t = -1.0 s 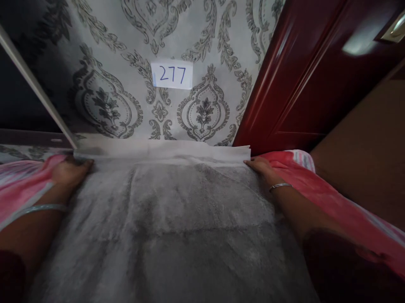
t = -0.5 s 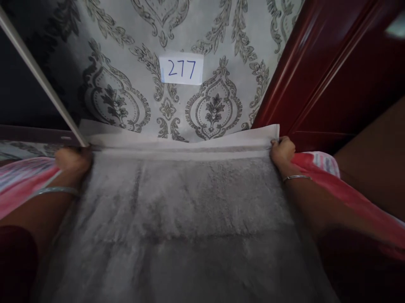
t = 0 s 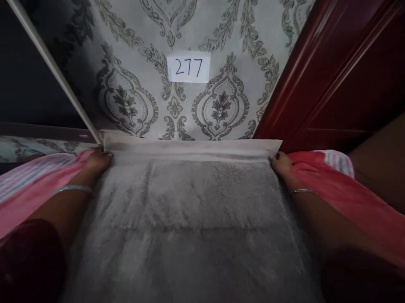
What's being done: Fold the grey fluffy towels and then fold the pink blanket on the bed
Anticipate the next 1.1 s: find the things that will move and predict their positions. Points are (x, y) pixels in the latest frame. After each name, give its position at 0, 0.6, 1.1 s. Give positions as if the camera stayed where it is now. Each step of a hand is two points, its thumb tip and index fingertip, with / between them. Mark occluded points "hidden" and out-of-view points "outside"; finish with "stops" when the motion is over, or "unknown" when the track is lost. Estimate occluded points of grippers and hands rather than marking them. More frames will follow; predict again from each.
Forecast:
grey fluffy towel: (190, 231) (192, 272) (183, 289)
left hand: (111, 152)/(102, 150) (89, 248)/(97, 217) outside
right hand: (271, 156)/(275, 153) (330, 253)/(325, 230) (354, 248)/(348, 245)

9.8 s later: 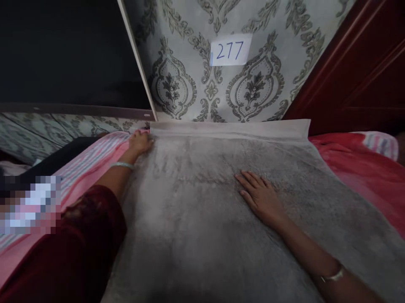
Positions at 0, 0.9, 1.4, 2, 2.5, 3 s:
right hand: (240, 190)/(234, 177) (251, 185)/(245, 178) (246, 190)/(241, 186) (250, 189)/(249, 176) (336, 211)/(337, 196) outside

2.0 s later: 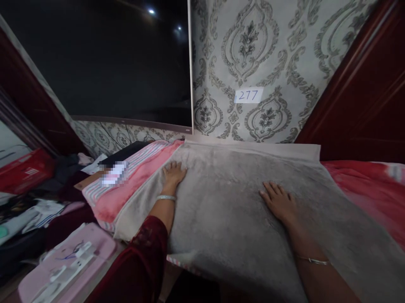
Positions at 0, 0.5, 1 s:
left hand: (187, 168)/(182, 164) (185, 163)/(178, 162) (159, 187)/(161, 182)
right hand: (262, 192)/(263, 184) (342, 220)/(348, 211) outside

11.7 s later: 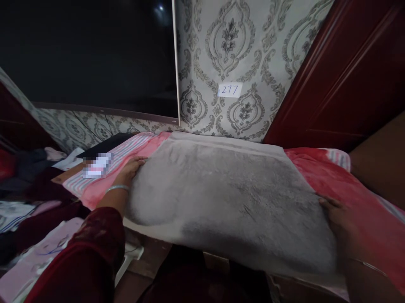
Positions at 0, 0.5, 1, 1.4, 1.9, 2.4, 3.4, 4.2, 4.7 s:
grey fluffy towel: (218, 192) (220, 189) (217, 186) (215, 184) (215, 184) (215, 184) (215, 184) (206, 183) (208, 183)
left hand: (146, 162)/(146, 157) (150, 159)/(151, 156) (174, 169)/(174, 170) (173, 163)/(174, 166) (172, 163)/(174, 164) (175, 164)/(174, 166) (173, 162)/(170, 166) (139, 150)/(141, 149) (143, 152)/(145, 152)

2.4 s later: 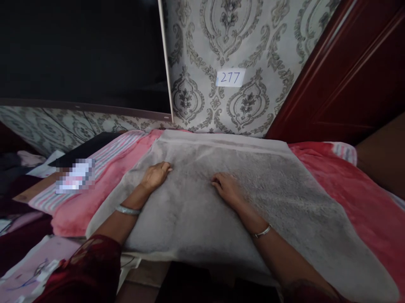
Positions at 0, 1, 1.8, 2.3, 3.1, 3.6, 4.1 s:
grey fluffy towel: (220, 189) (220, 189) (208, 191) (211, 192) (216, 190) stops
left hand: (170, 169)/(170, 170) (168, 167)/(165, 171) (125, 155)/(128, 153) (131, 157)/(134, 157) (162, 166)/(157, 172) (187, 176)/(181, 179) (185, 173)/(180, 176)
right hand: (213, 182)/(212, 183) (218, 180)/(218, 184) (217, 181)/(217, 184) (217, 181)/(217, 185) (216, 180)/(216, 184) (216, 178)/(215, 178) (282, 191)/(279, 184)

